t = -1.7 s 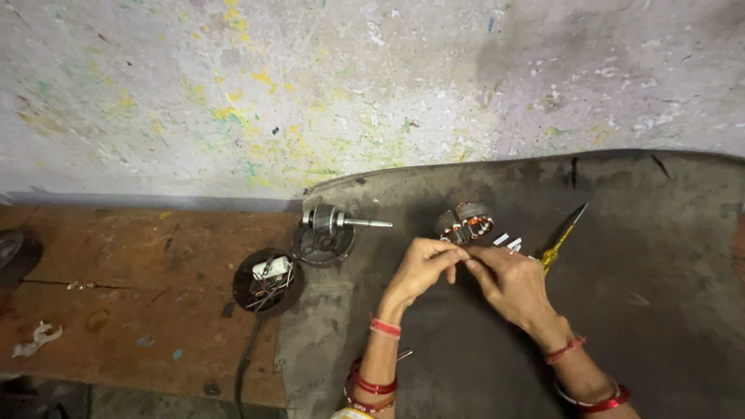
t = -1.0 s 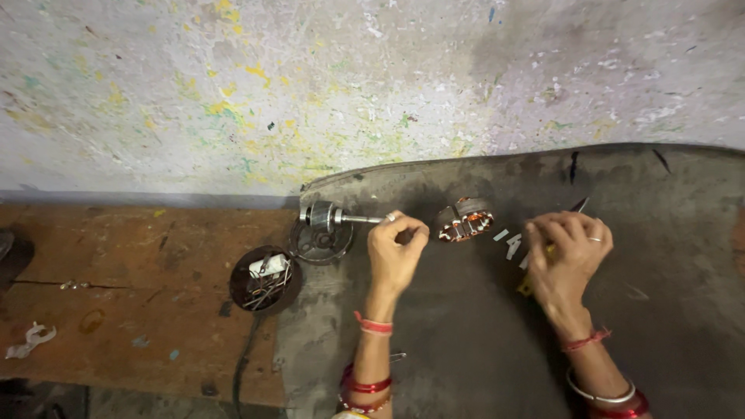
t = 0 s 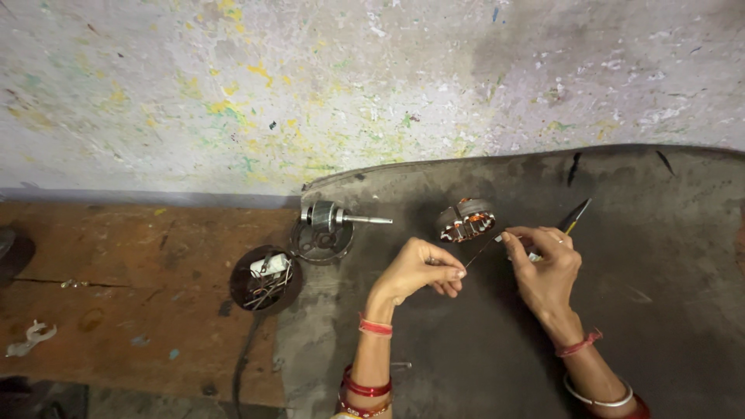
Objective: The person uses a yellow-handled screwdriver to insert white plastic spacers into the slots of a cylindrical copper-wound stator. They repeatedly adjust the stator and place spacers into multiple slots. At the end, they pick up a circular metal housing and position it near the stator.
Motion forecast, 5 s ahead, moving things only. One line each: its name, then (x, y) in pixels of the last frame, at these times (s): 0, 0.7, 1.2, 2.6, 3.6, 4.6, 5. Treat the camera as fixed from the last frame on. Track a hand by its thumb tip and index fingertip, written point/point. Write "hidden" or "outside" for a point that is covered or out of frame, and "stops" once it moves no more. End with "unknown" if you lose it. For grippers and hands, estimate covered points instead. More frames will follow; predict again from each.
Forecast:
thin wire strand: (480, 253) (458, 246) (451, 259) (470, 263) (477, 250) (471, 264) (468, 262)
left hand: (458, 271)/(460, 273) (421, 236)/(425, 232) (410, 228)/(417, 228) (466, 243)/(473, 228) (449, 245)/(464, 238) (460, 267)/(461, 272) (449, 249)/(466, 232)
right hand: (507, 233)/(512, 228) (480, 256)/(480, 250) (465, 275)/(465, 271) (472, 271)/(476, 271) (488, 250)/(493, 247) (481, 260)/(485, 256) (468, 273)/(469, 265)

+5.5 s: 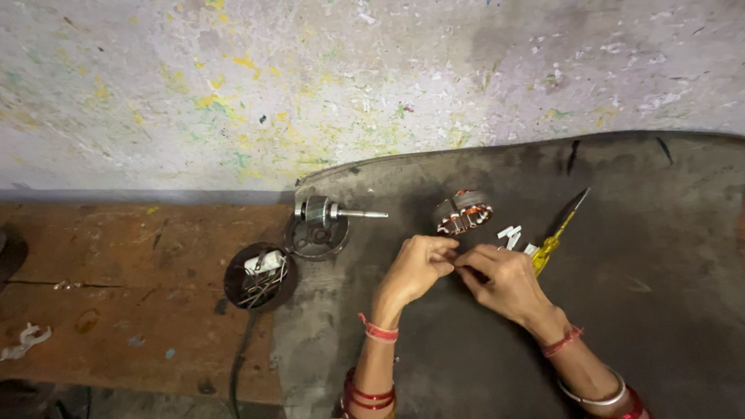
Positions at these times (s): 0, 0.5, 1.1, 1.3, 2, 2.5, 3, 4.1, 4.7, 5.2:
round metal housing with green ring: hidden hidden (117, 329) (117, 329) (117, 329) (117, 329) (117, 329) (117, 329) (117, 329) (132, 330)
thin wire strand: (455, 262) (464, 243) (465, 242) (471, 236) (489, 220) (497, 229) hidden hidden hidden hidden
left hand: (449, 268)/(453, 244) (452, 246)/(456, 253) (460, 235)/(468, 240) (460, 234)/(469, 233) (445, 224)/(448, 234) (418, 219)/(418, 208) (416, 238)/(407, 216) (443, 229)/(432, 204) (138, 356)/(84, 395) (92, 366)/(105, 374)
right hand: (463, 269)/(460, 263) (474, 247)/(477, 235) (463, 252)/(463, 234) (475, 245)/(470, 236) (522, 223)/(524, 216) (515, 227)/(523, 221) (542, 216)/(542, 210) (492, 235)/(496, 230) (504, 229)/(508, 225) (459, 231)/(489, 181)

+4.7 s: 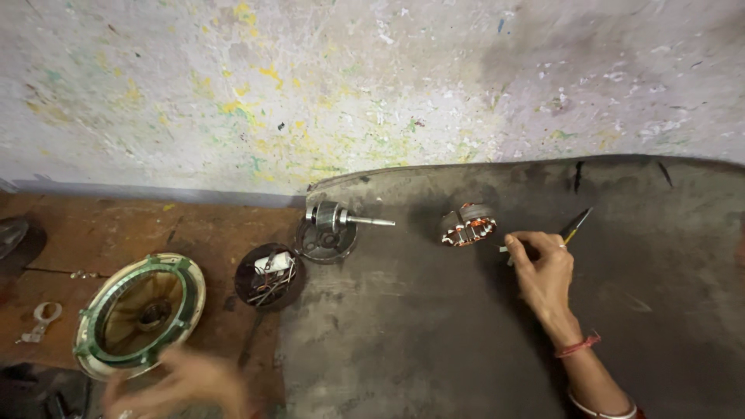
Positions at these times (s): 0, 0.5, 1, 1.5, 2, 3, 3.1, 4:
copper-wound stator: (468, 225) (468, 223) (471, 224) (469, 226) (496, 216) (554, 217) (560, 217) (561, 215)
round metal housing with green ring: (141, 315) (149, 321) (156, 353) (341, 293) (419, 258) (452, 253) stops
blue-grey cloth: hidden (84, 305) (84, 305) (246, 260) (256, 259) stops
left hand: (158, 343)/(109, 376) (110, 353)/(121, 361) (112, 350)/(121, 352) (284, 328)/(295, 328) (379, 278)/(384, 283) (420, 268)/(399, 251) (416, 269)/(399, 254) (410, 273)/(396, 254)
right hand: (510, 239)/(514, 235) (466, 238)/(497, 192) (485, 228)/(492, 198) (484, 230)/(491, 206) (501, 222)/(511, 210) (586, 211)/(597, 216) (591, 211)/(600, 215) (594, 215)/(604, 225)

